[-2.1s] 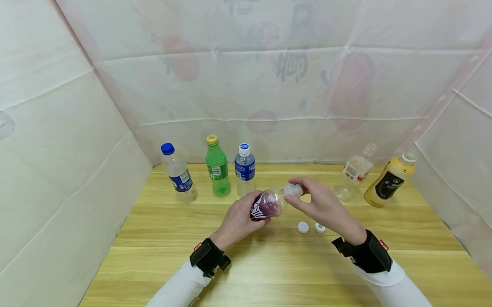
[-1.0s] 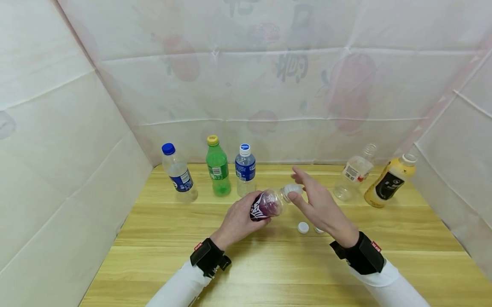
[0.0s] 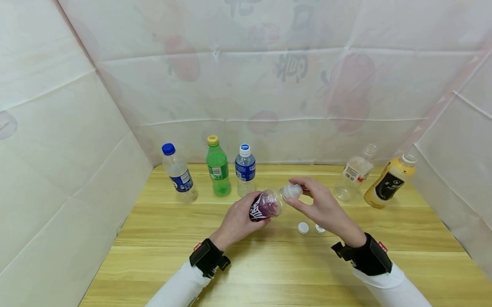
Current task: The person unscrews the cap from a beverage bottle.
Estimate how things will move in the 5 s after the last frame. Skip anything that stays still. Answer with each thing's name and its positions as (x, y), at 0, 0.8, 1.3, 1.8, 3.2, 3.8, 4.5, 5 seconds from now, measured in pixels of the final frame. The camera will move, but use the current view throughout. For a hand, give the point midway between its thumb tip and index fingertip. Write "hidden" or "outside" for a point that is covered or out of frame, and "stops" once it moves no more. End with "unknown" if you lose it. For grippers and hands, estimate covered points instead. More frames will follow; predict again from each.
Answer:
wide translucent bottle cap: (292, 192) (318, 199) (334, 213) (336, 223) (338, 228) stops
right hand: (287, 193) (313, 201) (329, 216) (331, 225) (326, 203) (296, 191) (274, 201) (281, 197)

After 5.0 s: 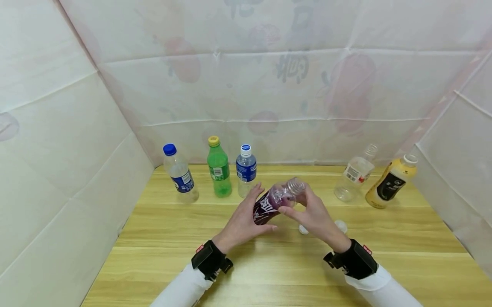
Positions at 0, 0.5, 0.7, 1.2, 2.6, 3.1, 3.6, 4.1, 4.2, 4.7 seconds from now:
purple-labeled plastic bottle: (276, 201) (299, 185) (307, 179) (316, 177) stops
left hand: (267, 207) (257, 204) (251, 201) (241, 200) (238, 200) (239, 196) (234, 188) (242, 170) (244, 167) (245, 164)
right hand: (282, 198) (307, 180) (314, 172) (322, 165) (321, 162) (324, 172) (307, 182) (301, 193) (301, 195) (301, 200)

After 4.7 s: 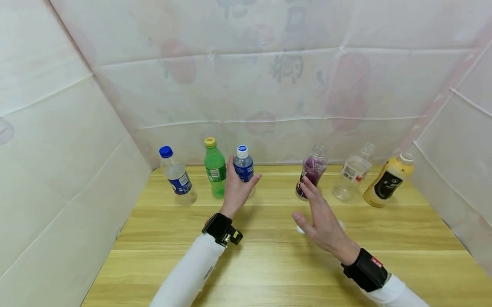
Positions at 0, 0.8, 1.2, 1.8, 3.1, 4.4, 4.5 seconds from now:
clear bottle with blue upper label and white neck ring: (244, 173) (245, 174) (253, 182) (263, 196) (268, 207) stops
white bottle cap with blue logo: (242, 150) (244, 152) (257, 161) (278, 181) (290, 198) stops
left hand: (242, 165) (243, 164) (253, 173) (266, 191) (267, 206) (260, 211) (260, 211)
right hand: (297, 200) (297, 199) (296, 196) (291, 193) (283, 198) (290, 187) (290, 187)

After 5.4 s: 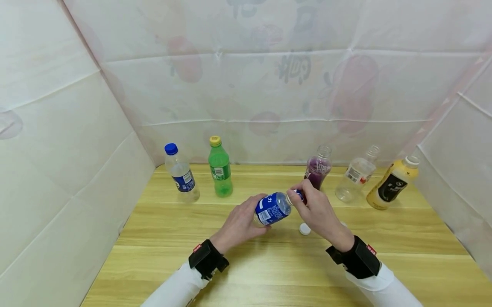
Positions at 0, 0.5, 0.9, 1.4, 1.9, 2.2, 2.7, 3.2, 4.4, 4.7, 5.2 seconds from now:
right hand: (287, 193) (285, 195) (285, 198) (284, 199) (284, 200) (283, 199) (288, 182) (288, 192) (288, 194) (285, 194) (295, 184)

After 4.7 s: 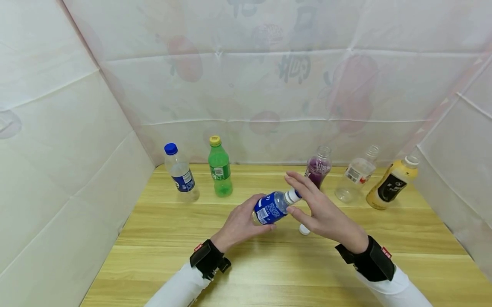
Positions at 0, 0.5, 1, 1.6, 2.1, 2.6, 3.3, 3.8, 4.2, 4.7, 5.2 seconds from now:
clear bottle with blue upper label and white neck ring: (270, 208) (267, 209) (267, 208) (267, 209) (267, 209) (267, 209) (267, 209) (265, 209) (258, 206) (254, 205) (254, 205)
white bottle cap with blue logo: (294, 195) (291, 195) (292, 194) (291, 196) (291, 195) (292, 195) (292, 194) (298, 193) (301, 200) (295, 217) (294, 224)
right hand: (285, 194) (295, 184) (283, 196) (283, 199) (286, 197) (285, 188) (286, 194) (292, 195) (296, 202) (291, 220) (289, 228)

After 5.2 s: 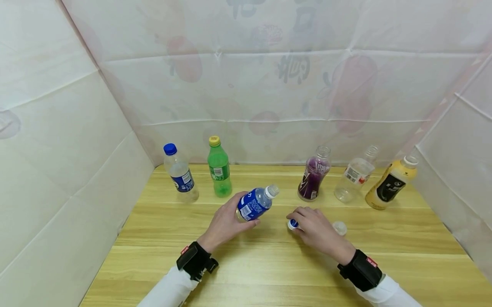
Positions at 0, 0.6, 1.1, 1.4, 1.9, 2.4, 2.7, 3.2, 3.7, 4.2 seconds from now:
clear bottle with blue upper label and white neck ring: (253, 205) (254, 205) (254, 205) (255, 204) (261, 192) (263, 178) (262, 175) (264, 173) (267, 175) (268, 176)
left hand: (251, 209) (251, 210) (251, 210) (251, 209) (258, 196) (262, 181) (262, 176) (263, 172) (267, 173) (263, 179)
right hand: (288, 228) (285, 233) (283, 234) (281, 232) (287, 216) (293, 214) stops

